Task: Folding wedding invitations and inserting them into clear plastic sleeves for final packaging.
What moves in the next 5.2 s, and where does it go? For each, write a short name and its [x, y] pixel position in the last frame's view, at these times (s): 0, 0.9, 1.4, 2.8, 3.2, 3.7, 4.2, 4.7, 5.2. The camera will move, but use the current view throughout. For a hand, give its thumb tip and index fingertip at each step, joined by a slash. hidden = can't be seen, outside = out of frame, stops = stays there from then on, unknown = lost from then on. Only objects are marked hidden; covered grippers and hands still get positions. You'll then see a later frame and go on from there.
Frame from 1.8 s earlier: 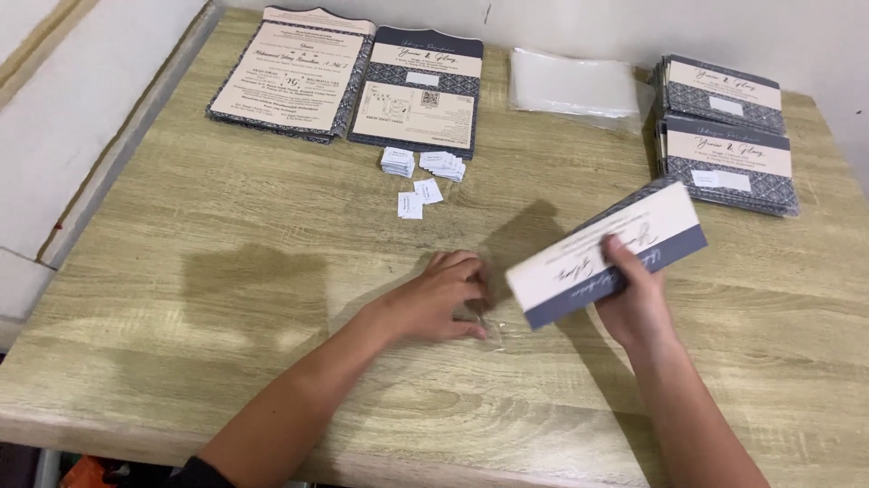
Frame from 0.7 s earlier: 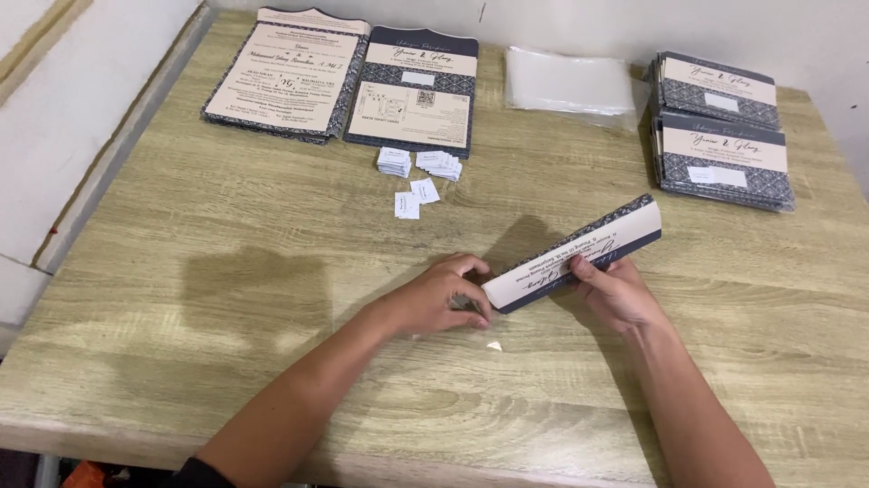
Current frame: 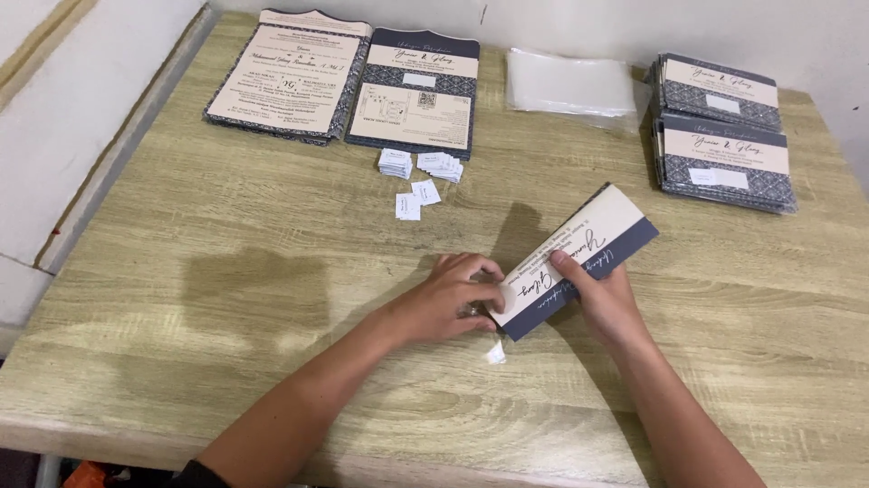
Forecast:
navy and cream folded wedding invitation: [572, 262] [605, 257] [594, 261] [578, 222] [578, 226] [587, 224] [575, 237] [563, 236] [559, 236]
clear plastic sleeve: [418, 306] [419, 312] [446, 355] [421, 341] [440, 335] [436, 341] [434, 333] [435, 331] [429, 336]
left hand: [496, 329]/[502, 314] [496, 329]/[487, 299] [522, 354]/[496, 288] [455, 309]/[484, 291] [510, 325]/[511, 304] [491, 315]/[488, 284] [495, 318]/[499, 293] [504, 323]/[501, 300] [507, 332]/[510, 317]
right hand: [540, 259]/[562, 247] [633, 236]/[597, 213] [676, 249]/[573, 239] [565, 243]/[573, 238] [556, 248]/[568, 236] [572, 249]/[579, 236] [563, 261]/[562, 243] [545, 258]/[550, 246] [545, 256]/[551, 244]

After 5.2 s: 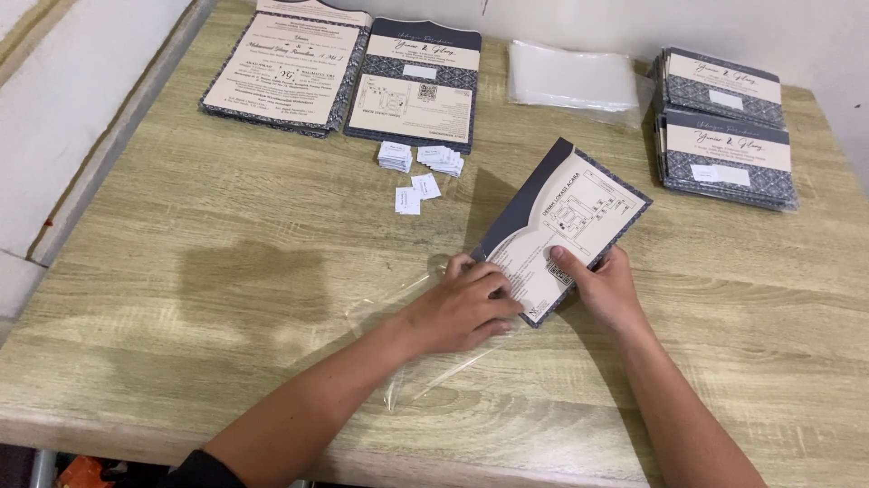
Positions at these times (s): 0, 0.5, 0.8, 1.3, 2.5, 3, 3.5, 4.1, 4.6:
navy and cream folded wedding invitation: [561, 232] [560, 231] [568, 223] [548, 234] [548, 232] [551, 229] [543, 237] stops
left hand: [508, 328]/[510, 314] [512, 333]/[514, 319] [514, 326]/[510, 308] [508, 315]/[505, 310] [519, 328]/[504, 317] [520, 330]/[505, 316] [518, 322]/[505, 309] [456, 268]/[444, 245] [456, 261]/[451, 250]
right hand: [547, 252]/[553, 240] [549, 252]/[555, 240] [553, 246]/[561, 238] [531, 253]/[540, 249] [535, 251]/[542, 249] [540, 249]/[546, 244] [527, 261]/[535, 256] [528, 263]/[537, 250] [530, 265]/[536, 248]

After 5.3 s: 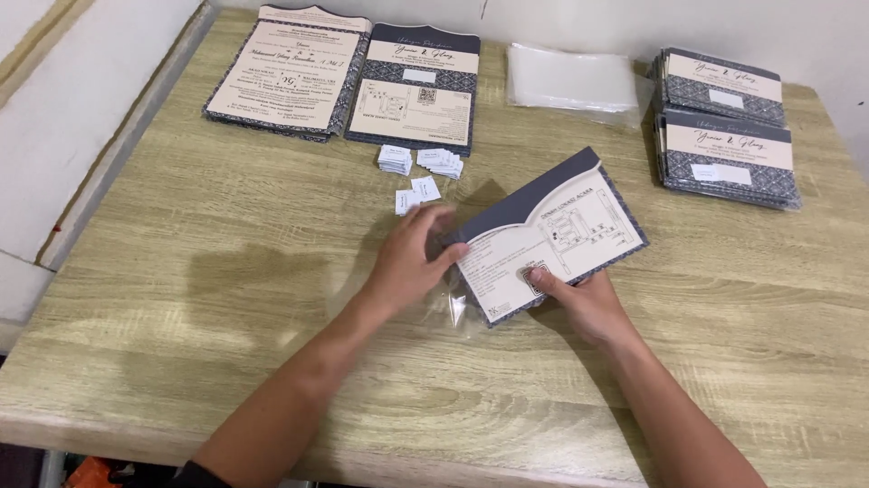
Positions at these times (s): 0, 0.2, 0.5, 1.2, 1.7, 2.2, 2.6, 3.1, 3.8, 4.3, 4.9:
navy and cream folded wedding invitation: [546, 239] [560, 228] [560, 226] [572, 226] [586, 237] [538, 258] [509, 292] [505, 284] [512, 302] [548, 343] [500, 330]
clear plastic sleeve: [410, 301] [403, 274] [405, 265] [418, 248] [431, 232] [418, 198] [495, 167] [531, 166] [523, 214] [482, 222] [479, 214]
left hand: [470, 247]/[454, 212] [506, 312]/[495, 250] [481, 295]/[506, 235] [502, 300]/[505, 250] [501, 262]/[502, 267] [459, 239]/[463, 245] [438, 233]/[442, 206] [482, 260]/[480, 239] [488, 261]/[487, 241] [464, 242]/[469, 242] [471, 264]/[459, 245]
right hand: [522, 279]/[533, 255] [528, 262]/[544, 241] [537, 252]/[544, 246] [538, 257]/[563, 239] [525, 292]/[549, 282] [711, 235]/[608, 212] [543, 280]/[537, 255] [550, 262]/[553, 242] [554, 256]/[557, 252] [539, 264]/[548, 281] [512, 282]/[510, 283]

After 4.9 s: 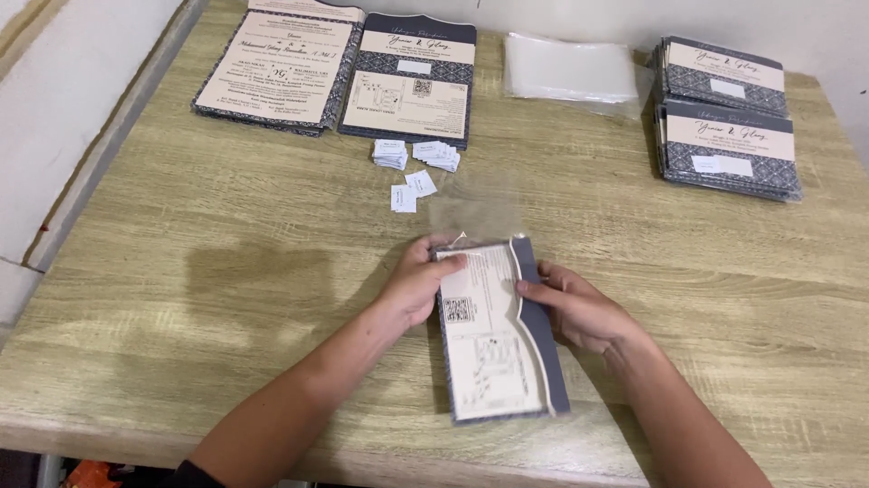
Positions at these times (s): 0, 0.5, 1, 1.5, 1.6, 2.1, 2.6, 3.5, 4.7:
navy and cream folded wedding invitation: [497, 328] [524, 304] [539, 313] [537, 311] [535, 317] [536, 325] [557, 347] [513, 323] [503, 342]
clear plastic sleeve: [475, 210] [482, 194] [490, 199] [488, 196] [487, 201] [486, 205] [497, 216] [557, 202] [531, 223]
left hand: [467, 261]/[455, 241] [475, 252]/[458, 235] [457, 264]/[461, 244] [423, 230]/[427, 216] [418, 208]/[436, 198] [428, 192]/[440, 186] [430, 188]/[437, 181] [468, 264]/[495, 264] [491, 279]/[490, 278]
right hand: [509, 279]/[507, 280] [521, 270]/[525, 276] [541, 277]/[537, 286] [537, 274]/[536, 284] [534, 275]/[532, 288] [534, 282]/[534, 291] [554, 304]/[549, 308] [554, 307]/[544, 293] [554, 295]/[547, 282]

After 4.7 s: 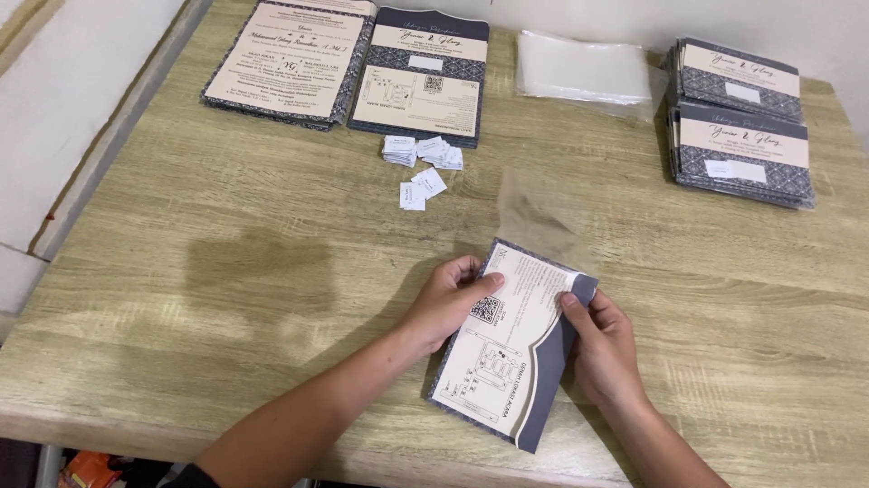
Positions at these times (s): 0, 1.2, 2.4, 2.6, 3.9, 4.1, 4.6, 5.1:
navy and cream folded wedding invitation: [512, 343] [569, 383] [566, 378] [571, 372] [527, 363] [524, 365] [515, 358] [508, 361]
clear plastic sleeve: [543, 224] [564, 228] [550, 237] [536, 234] [515, 234] [519, 234] [523, 229] [537, 237]
left hand: [502, 280]/[500, 279] [528, 331]/[521, 281] [524, 316]/[516, 282] [526, 315]/[516, 276] [508, 295]/[511, 283] [504, 293]/[501, 297] [502, 291]/[501, 283] [521, 313]/[501, 278]
right hand: [564, 297]/[557, 284] [593, 315]/[624, 296] [600, 302]/[634, 283] [598, 300]/[638, 286] [588, 297]/[584, 289] [584, 298]/[590, 311] [570, 308]/[578, 311] [585, 298]/[582, 301]

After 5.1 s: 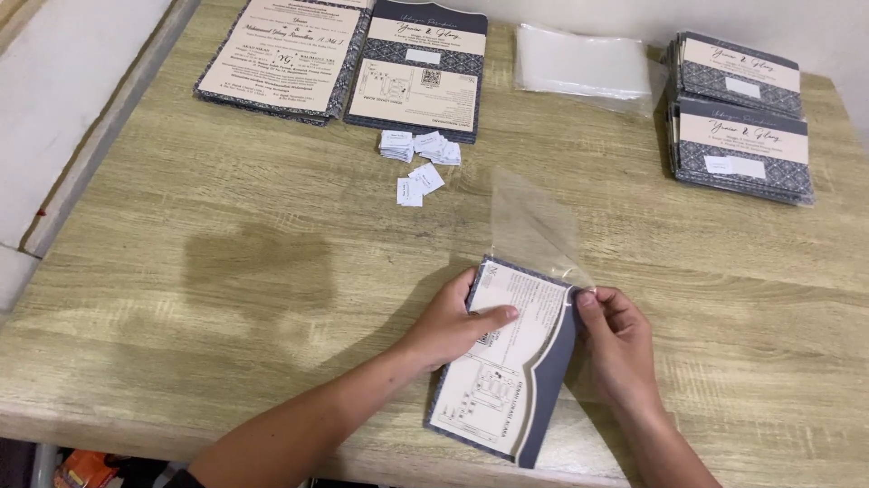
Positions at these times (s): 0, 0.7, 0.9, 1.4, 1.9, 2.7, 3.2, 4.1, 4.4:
navy and cream folded wedding invitation: [505, 359] [527, 348] [534, 347] [540, 349] [544, 341] [524, 356] [525, 349] [553, 282] [555, 295]
clear plastic sleeve: [535, 235] [536, 233] [528, 231] [543, 241] [553, 238] [522, 244] [506, 232] [459, 263] [494, 372]
left hand: [519, 311]/[499, 276] [503, 285]/[506, 289] [503, 291]/[510, 290] [496, 279]/[493, 274] [493, 276]/[488, 270] [505, 287]/[500, 277] [505, 295]/[503, 282] [424, 241]/[488, 251] [471, 271]/[475, 256]
right hand: [583, 296]/[580, 299] [559, 308]/[551, 293] [562, 307]/[573, 286] [566, 308]/[575, 284] [571, 304]/[583, 281] [556, 312]/[556, 291] [567, 311]/[554, 310] [534, 332]/[527, 308] [534, 327]/[533, 314]

